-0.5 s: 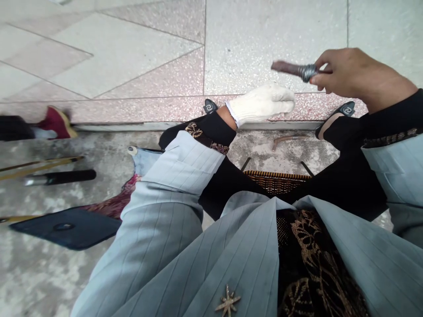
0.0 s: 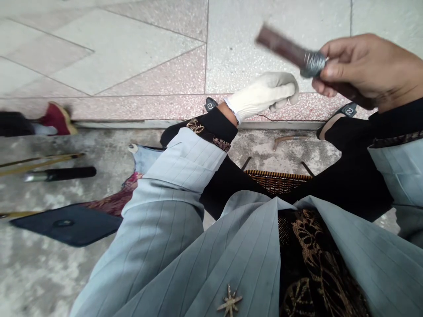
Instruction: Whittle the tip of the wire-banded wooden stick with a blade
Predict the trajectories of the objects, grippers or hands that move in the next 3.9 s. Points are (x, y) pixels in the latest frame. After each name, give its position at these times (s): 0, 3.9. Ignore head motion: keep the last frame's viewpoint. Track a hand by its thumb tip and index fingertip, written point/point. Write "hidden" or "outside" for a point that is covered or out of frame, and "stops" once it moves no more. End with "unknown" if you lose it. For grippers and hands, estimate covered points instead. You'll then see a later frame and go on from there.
wire-banded wooden stick: (313, 64) (306, 123)
left hand: (295, 93)/(292, 105) (294, 109)/(293, 114)
right hand: (313, 77)/(308, 80) (302, 123)/(303, 121)

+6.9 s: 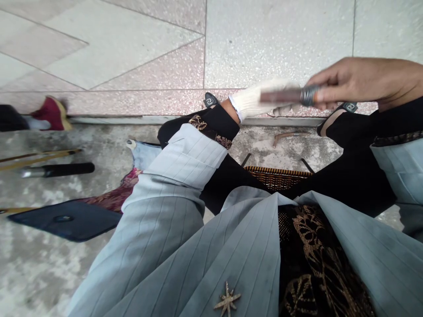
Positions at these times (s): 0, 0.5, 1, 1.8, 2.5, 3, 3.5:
wire-banded wooden stick: (309, 96) (312, 80) (321, 89) (313, 85) (298, 97) (317, 22) hidden
left hand: (300, 99)/(297, 109) (293, 106)/(291, 114) (301, 89)/(299, 102) (299, 89)/(300, 98) (275, 82)/(272, 91) (287, 88)/(281, 99) (283, 80)/(281, 87)
right hand: (302, 90)/(310, 99) (309, 89)/(321, 90) (312, 94)/(311, 102) (305, 95)/(311, 99) (290, 103)/(300, 99) (303, 29)/(306, 48) unknown

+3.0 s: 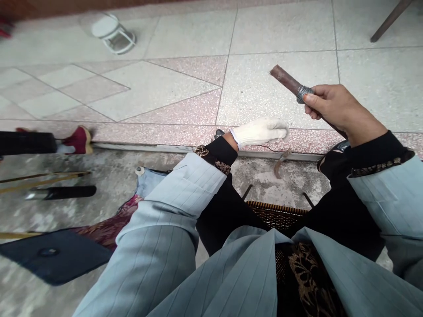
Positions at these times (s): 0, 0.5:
left hand: (285, 134)/(281, 141) (283, 128)/(281, 133)

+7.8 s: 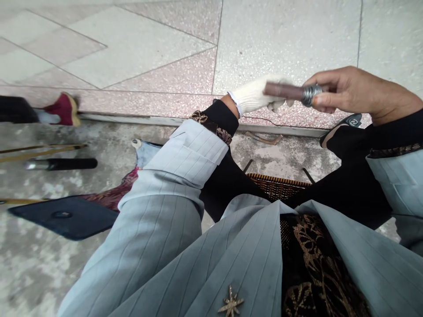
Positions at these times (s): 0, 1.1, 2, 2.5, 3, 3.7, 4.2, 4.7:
wire-banded wooden stick: (311, 95) (308, 121) (301, 90) (315, 80) (306, 111) (312, 106) (331, 56) (306, 121)
left hand: (298, 95)/(292, 102) (290, 107)/(287, 109) (286, 90)/(283, 98) (293, 110)/(288, 118) (288, 97)/(288, 104) (293, 114)/(290, 121) (305, 107)/(301, 116) (296, 106)/(296, 110)
right hand: (304, 105)/(300, 102) (303, 126)/(301, 122) (294, 104)/(291, 95) (310, 89)/(311, 80) (302, 120)/(290, 110) (301, 116)/(304, 112) (319, 64)/(319, 61) (302, 121)/(295, 117)

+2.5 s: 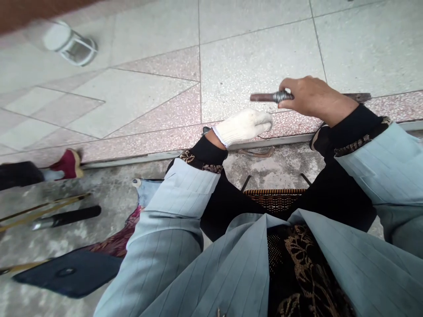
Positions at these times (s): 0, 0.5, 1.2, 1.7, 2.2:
wire-banded wooden stick: (281, 97) (277, 126) (285, 118) (284, 78) (281, 133)
left hand: (268, 126)/(266, 134) (261, 116)/(264, 121) (269, 129)/(269, 135) (276, 122)/(275, 130) (270, 122)/(271, 125)
right hand: (278, 105)/(279, 97) (274, 135)/(265, 127) (276, 129)/(280, 124) (276, 87)/(278, 83) (276, 135)/(272, 131)

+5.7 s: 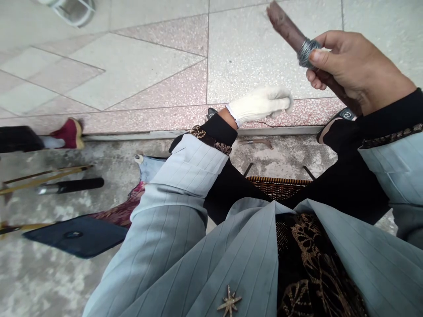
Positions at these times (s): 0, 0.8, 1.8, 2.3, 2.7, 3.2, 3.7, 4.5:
wire-banded wooden stick: (309, 54) hidden (311, 55) (303, 97) (298, 106) (305, 83) (306, 71) (303, 95)
left hand: (291, 102)/(289, 112) (282, 103)/(282, 108) (285, 94)/(282, 104) (285, 118)/(284, 123) unknown

